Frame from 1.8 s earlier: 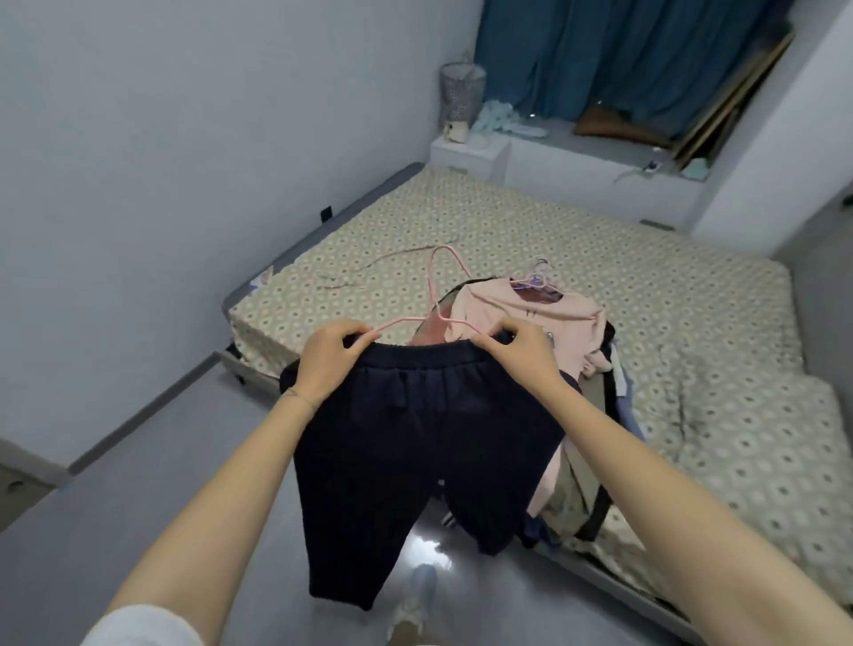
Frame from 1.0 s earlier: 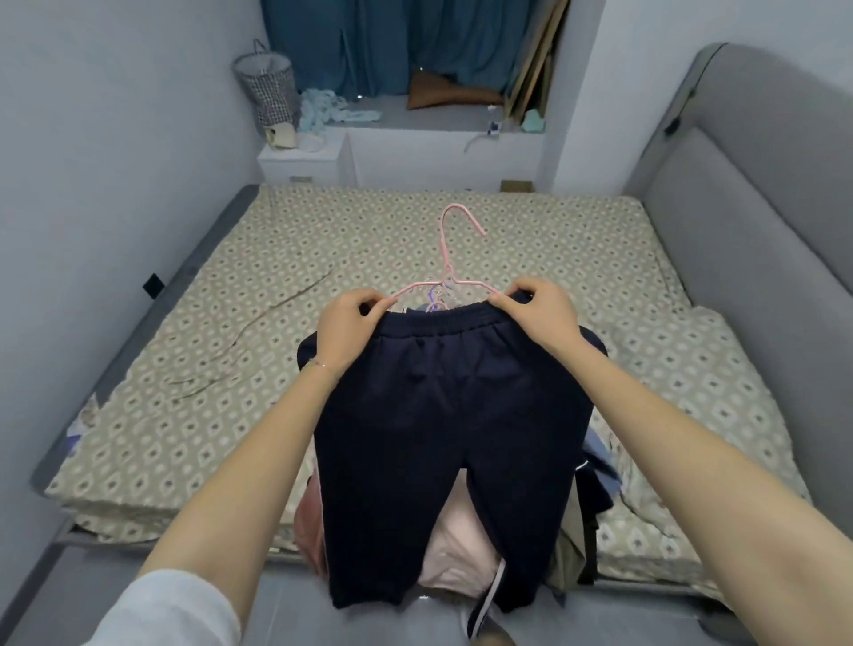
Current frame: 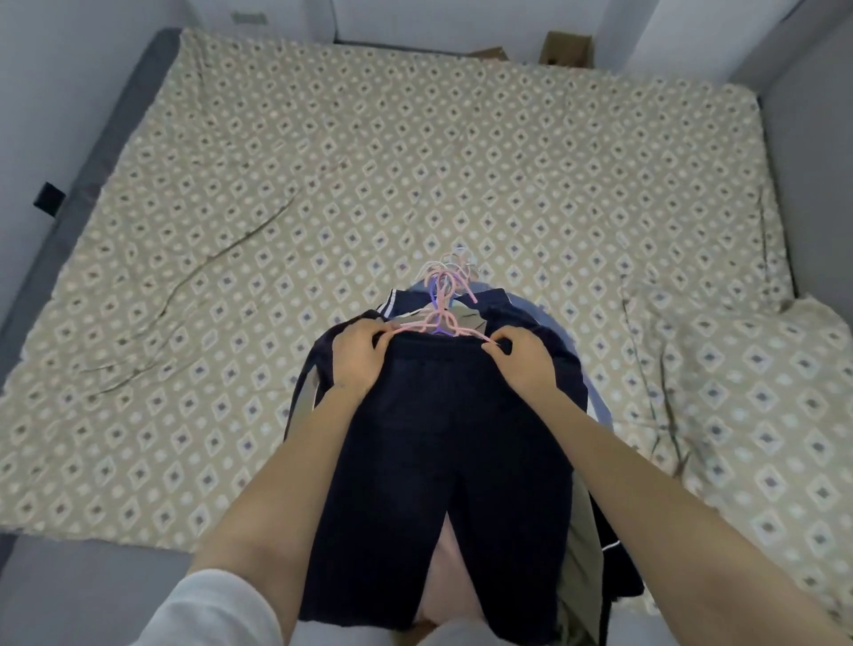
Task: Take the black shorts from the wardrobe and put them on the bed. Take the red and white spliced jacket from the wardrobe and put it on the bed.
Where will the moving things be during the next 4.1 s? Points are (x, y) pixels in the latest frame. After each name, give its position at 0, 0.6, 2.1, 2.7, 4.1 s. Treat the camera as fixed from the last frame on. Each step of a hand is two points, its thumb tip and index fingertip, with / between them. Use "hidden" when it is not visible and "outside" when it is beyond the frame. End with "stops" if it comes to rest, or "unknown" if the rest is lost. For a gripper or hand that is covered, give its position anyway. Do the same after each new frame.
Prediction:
black shorts on a pink hanger: (446, 459) (426, 474) stops
left hand: (389, 332)/(391, 332) (322, 399)/(298, 366) unknown
right hand: (486, 344)/(489, 345) (423, 361)/(430, 314) unknown

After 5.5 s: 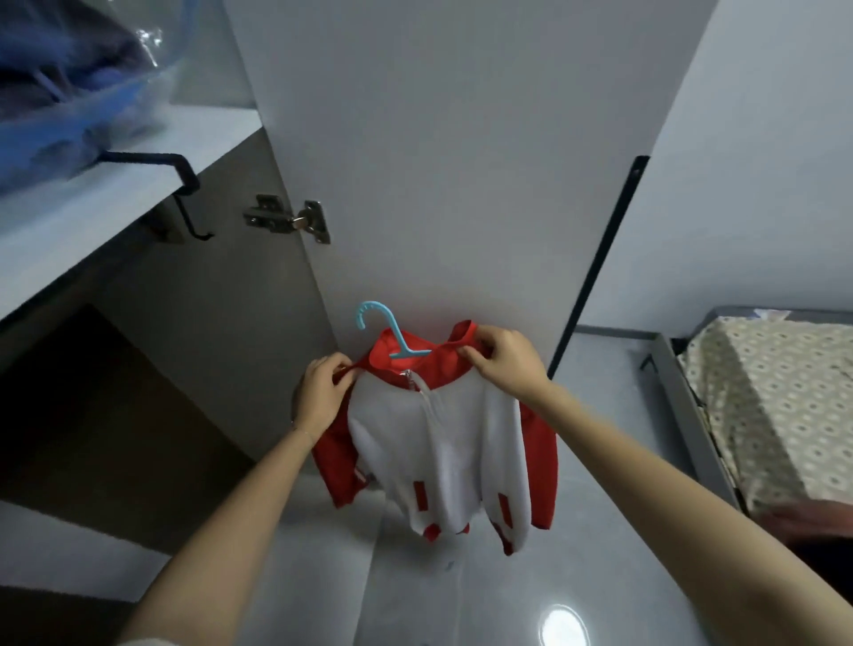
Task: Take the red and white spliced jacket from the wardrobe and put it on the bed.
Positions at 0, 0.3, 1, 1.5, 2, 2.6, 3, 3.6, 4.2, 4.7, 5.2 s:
red and white jacket on a blue hanger: (437, 440) (519, 457) (835, 573) outside outside outside outside outside outside outside outside
left hand: (352, 375)/(351, 375) (451, 394)/(448, 399) (798, 459)/(781, 457) outside outside outside outside outside outside outside outside
right hand: (464, 350)/(474, 356) (579, 379)/(591, 386) outside outside outside outside outside outside outside outside outside

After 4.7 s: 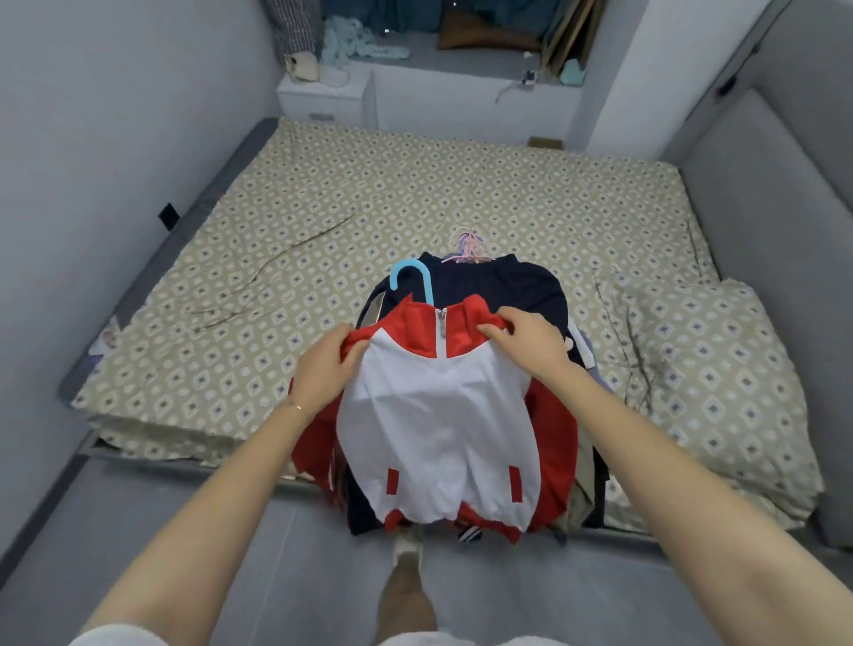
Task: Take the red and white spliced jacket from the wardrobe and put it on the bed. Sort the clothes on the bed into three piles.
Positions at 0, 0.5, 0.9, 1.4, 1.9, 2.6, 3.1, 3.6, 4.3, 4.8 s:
red and white jacket on a blue hanger: (437, 426) (341, 477) (188, 475) (71, 426) (151, 362) (249, 353) (271, 365) (255, 364) stops
left hand: (364, 343)/(354, 353) (242, 394)/(224, 415) (65, 408)/(53, 428) outside (63, 276)/(61, 288) (211, 260)/(205, 274) (244, 279)/(244, 279) (284, 253)/(289, 249) (414, 291)/(404, 272) (420, 283)/(406, 262)
right hand: (482, 324)/(506, 337) (372, 363)/(406, 378) (201, 372)/(230, 388) (83, 341)/(103, 355) (167, 263)/(188, 276) (276, 262)/(287, 270) (299, 283)/(311, 275) (338, 269)/(354, 249) (484, 302)/(504, 271) (498, 294)/(518, 269)

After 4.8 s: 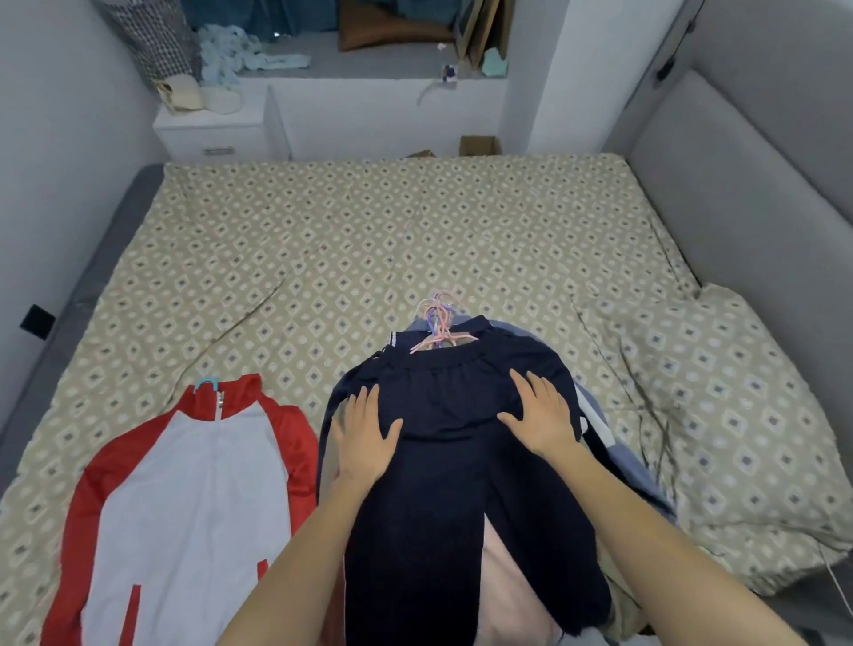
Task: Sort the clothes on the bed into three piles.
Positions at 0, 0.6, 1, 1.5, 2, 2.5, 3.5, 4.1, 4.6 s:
black shorts on a pink hanger: (460, 466) (460, 466) (469, 463) (474, 476) (495, 509) (558, 601) outside outside (784, 443)
left hand: (396, 415)/(371, 384) (399, 374)/(380, 351) (402, 386)/(379, 370) (404, 407)/(391, 387) (421, 451)/(411, 430) (478, 525)/(463, 502) outside outside (766, 352)/(758, 355)
right hand: (500, 410)/(516, 367) (477, 361)/(485, 329) (479, 357)/(485, 336) (491, 373)/(497, 366) (546, 430)/(553, 422) (661, 516)/(668, 511) outside outside outside

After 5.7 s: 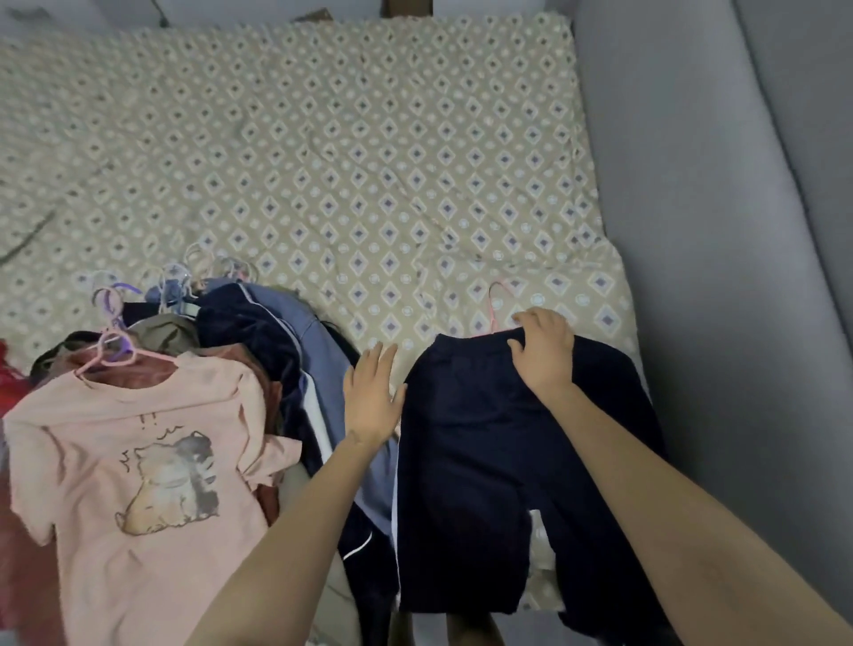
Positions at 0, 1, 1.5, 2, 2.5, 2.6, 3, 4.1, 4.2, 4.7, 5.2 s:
black shorts on a pink hanger: (517, 459) (457, 465) stops
pink cartoon T-shirt on a pink hanger: (160, 499) (160, 499) (160, 499) (160, 499) (163, 501) (156, 508) (61, 580) outside outside outside outside
left hand: (402, 381)/(391, 346) (63, 525)/(64, 467) (0, 503)/outside (58, 407)/(45, 373) (59, 415)/(64, 411) (42, 431)/(50, 429) outside unknown
right hand: (514, 341)/(518, 321) (182, 471)/(198, 412) (133, 463)/(144, 403) (180, 407)/(188, 359) (169, 377)/(188, 367) (160, 377)/(178, 382) (39, 414)/(66, 415) outside unknown

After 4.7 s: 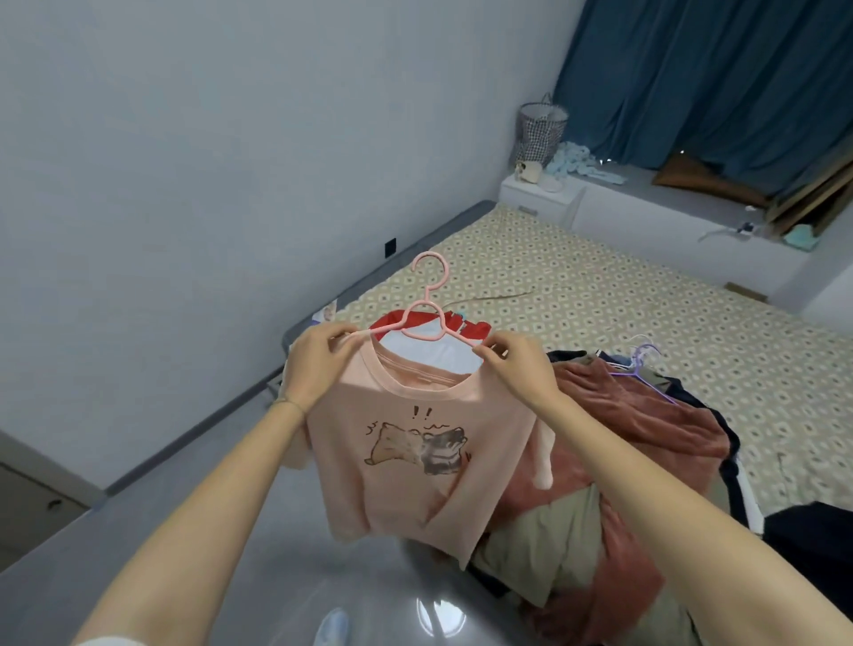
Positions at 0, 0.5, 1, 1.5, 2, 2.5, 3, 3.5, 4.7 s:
pink cartoon T-shirt on a pink hanger: (416, 450) (335, 368) (385, 332) (420, 330) (424, 358) (425, 366) stops
left hand: (365, 333)/(360, 331) (324, 275)/(324, 277) (375, 260)/(373, 264) (412, 269)/(409, 274) (422, 301)/(418, 306) (427, 313)/(431, 310) (477, 305)/(479, 301) (543, 335)/(542, 322) (599, 368)/(595, 343)
right hand: (477, 349)/(483, 358) (409, 306)/(412, 315) (443, 280)/(445, 289) (468, 284)/(468, 290) (474, 317)/(472, 322) (476, 330)/(481, 329) (511, 321)/(528, 310) (580, 362)/(604, 339) (664, 396)/(685, 381)

